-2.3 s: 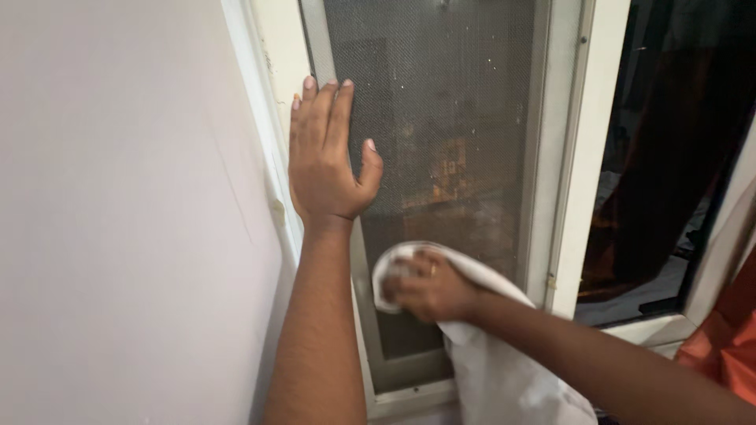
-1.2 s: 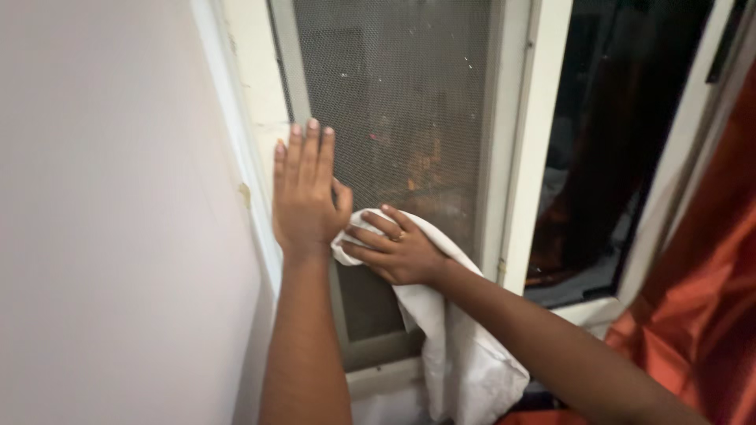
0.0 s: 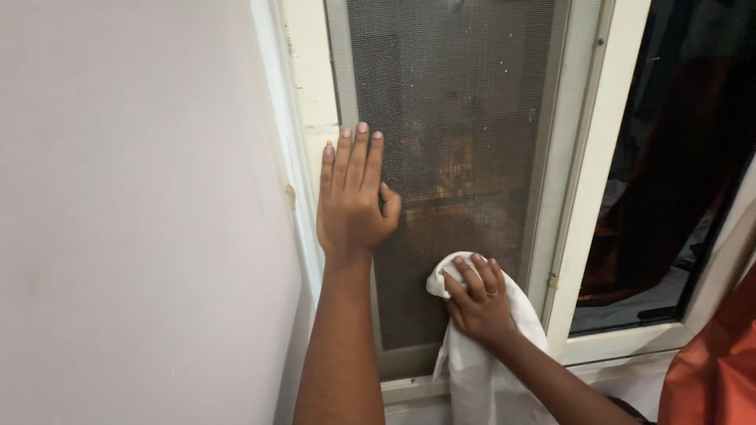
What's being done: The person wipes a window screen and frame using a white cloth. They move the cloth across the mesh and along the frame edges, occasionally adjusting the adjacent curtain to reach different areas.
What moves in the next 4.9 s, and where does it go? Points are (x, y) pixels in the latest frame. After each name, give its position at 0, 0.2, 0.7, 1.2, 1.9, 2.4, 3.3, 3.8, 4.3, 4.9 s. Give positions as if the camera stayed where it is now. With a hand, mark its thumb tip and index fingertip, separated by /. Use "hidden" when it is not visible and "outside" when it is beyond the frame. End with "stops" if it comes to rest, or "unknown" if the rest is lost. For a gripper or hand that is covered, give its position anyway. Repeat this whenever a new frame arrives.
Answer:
white cloth: (487, 360) (484, 315) (465, 303) (502, 311) (487, 268) (504, 267) (507, 231) (457, 234) (426, 186) (423, 332)
left hand: (377, 183)/(375, 132) (377, 186)/(373, 135) (380, 188)/(376, 135) (386, 184)/(379, 129) (388, 185)/(375, 131) (385, 184)/(373, 132) (394, 180)/(380, 129) (393, 182)/(376, 140) (385, 181)/(362, 137) (376, 221)/(354, 178)
right hand: (448, 290)/(446, 268) (480, 207)/(477, 184) (405, 206)/(413, 172) (497, 209)/(501, 183) (426, 159)/(416, 134) (561, 126)/(574, 100) (569, 129)/(589, 93) (409, 132)/(395, 105) (395, 7)/outside (368, 232)/(363, 217)

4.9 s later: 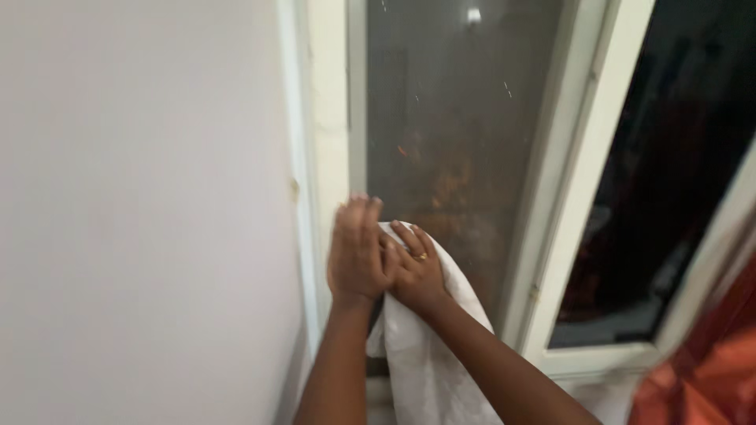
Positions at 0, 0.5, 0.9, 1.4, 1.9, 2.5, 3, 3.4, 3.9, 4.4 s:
white cloth: (423, 354) (434, 419) (392, 402) outside outside outside outside outside (489, 418) (528, 407)
left hand: (386, 242)/(370, 201) (359, 248)/(336, 209) (360, 255)/(338, 218) (368, 257)/(348, 220) (365, 259)/(348, 222) (368, 255)/(349, 221) (368, 255)/(348, 218) (367, 257)/(344, 221) (360, 261)/(348, 230) (349, 259)/(348, 233)
right hand: (377, 252)/(373, 238) (420, 320)/(403, 300) (352, 289)/(357, 264) (401, 326)/(390, 307) (482, 342)/(497, 328) (510, 322)/(518, 324) (510, 324)/(528, 320) (509, 321)/(540, 304) (520, 311)/(544, 298) (549, 295)/(553, 283)

